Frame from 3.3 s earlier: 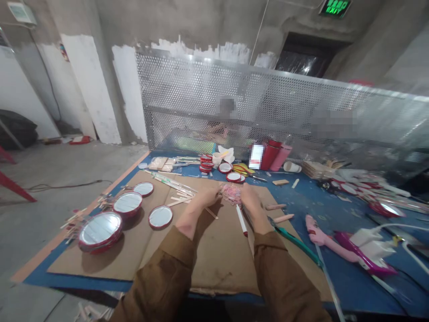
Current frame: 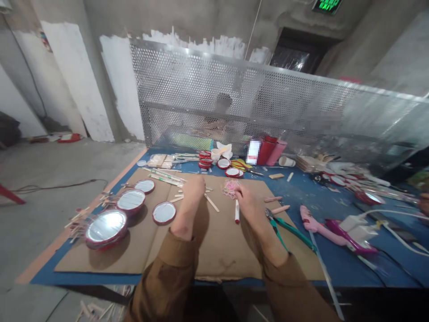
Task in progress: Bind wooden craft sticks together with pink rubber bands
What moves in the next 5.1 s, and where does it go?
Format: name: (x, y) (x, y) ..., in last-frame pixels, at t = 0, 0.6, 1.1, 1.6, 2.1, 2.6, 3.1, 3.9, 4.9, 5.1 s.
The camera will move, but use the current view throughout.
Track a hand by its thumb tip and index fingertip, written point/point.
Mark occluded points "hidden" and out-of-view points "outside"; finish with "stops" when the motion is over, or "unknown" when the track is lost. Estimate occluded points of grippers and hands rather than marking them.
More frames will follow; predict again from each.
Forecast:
flat wooden craft stick: (212, 203) (210, 200) (216, 195) (212, 198) (216, 206) (221, 210) (218, 214) (223, 208) (221, 210) (220, 211)
pink pen-shaped craft tool: (254, 201) (254, 201) (254, 201) (254, 201) (254, 201) (254, 201) (254, 201) (255, 190) (244, 202) (242, 196)
left hand: (201, 183)/(204, 185) (200, 176)/(200, 177) (218, 179)/(217, 183) (223, 190)/(218, 194) (228, 198)/(221, 196) (225, 203)/(219, 201) (226, 205)/(219, 202) (230, 209)/(224, 208) stops
right hand: (236, 190)/(232, 190) (213, 203)/(213, 206) (210, 191)/(212, 196) (217, 233)/(218, 238) (279, 236)/(280, 236) (303, 246)/(305, 254) (258, 192)/(257, 196) (254, 188)/(254, 193) (231, 193)/(229, 194) (230, 190)/(229, 191)

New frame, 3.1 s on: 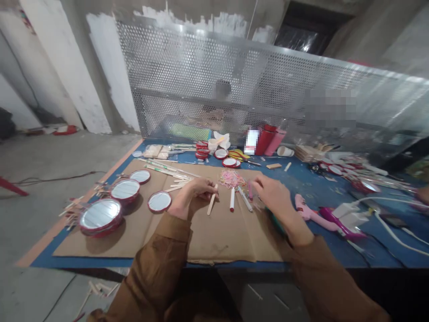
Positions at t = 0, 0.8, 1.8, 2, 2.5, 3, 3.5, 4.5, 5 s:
pink pen-shaped craft tool: (251, 192) (252, 180) (239, 191) (237, 185) (236, 185) (235, 188) (244, 194) (237, 191) (238, 191)
left hand: (221, 194)/(214, 191) (225, 197)/(219, 197) (225, 198)/(219, 196) (225, 198)/(218, 196) (221, 197)/(219, 200) (222, 199)/(219, 197) (223, 196)/(218, 194) (220, 195)/(221, 193) (220, 195)/(221, 193)
right hand: (254, 181)/(252, 185) (250, 178)/(250, 182) (226, 182)/(224, 183) (225, 180)/(224, 181) (219, 186)/(222, 179) (221, 185)/(221, 186) (229, 183)/(225, 187) (223, 183)/(224, 187) (224, 182)/(225, 187)

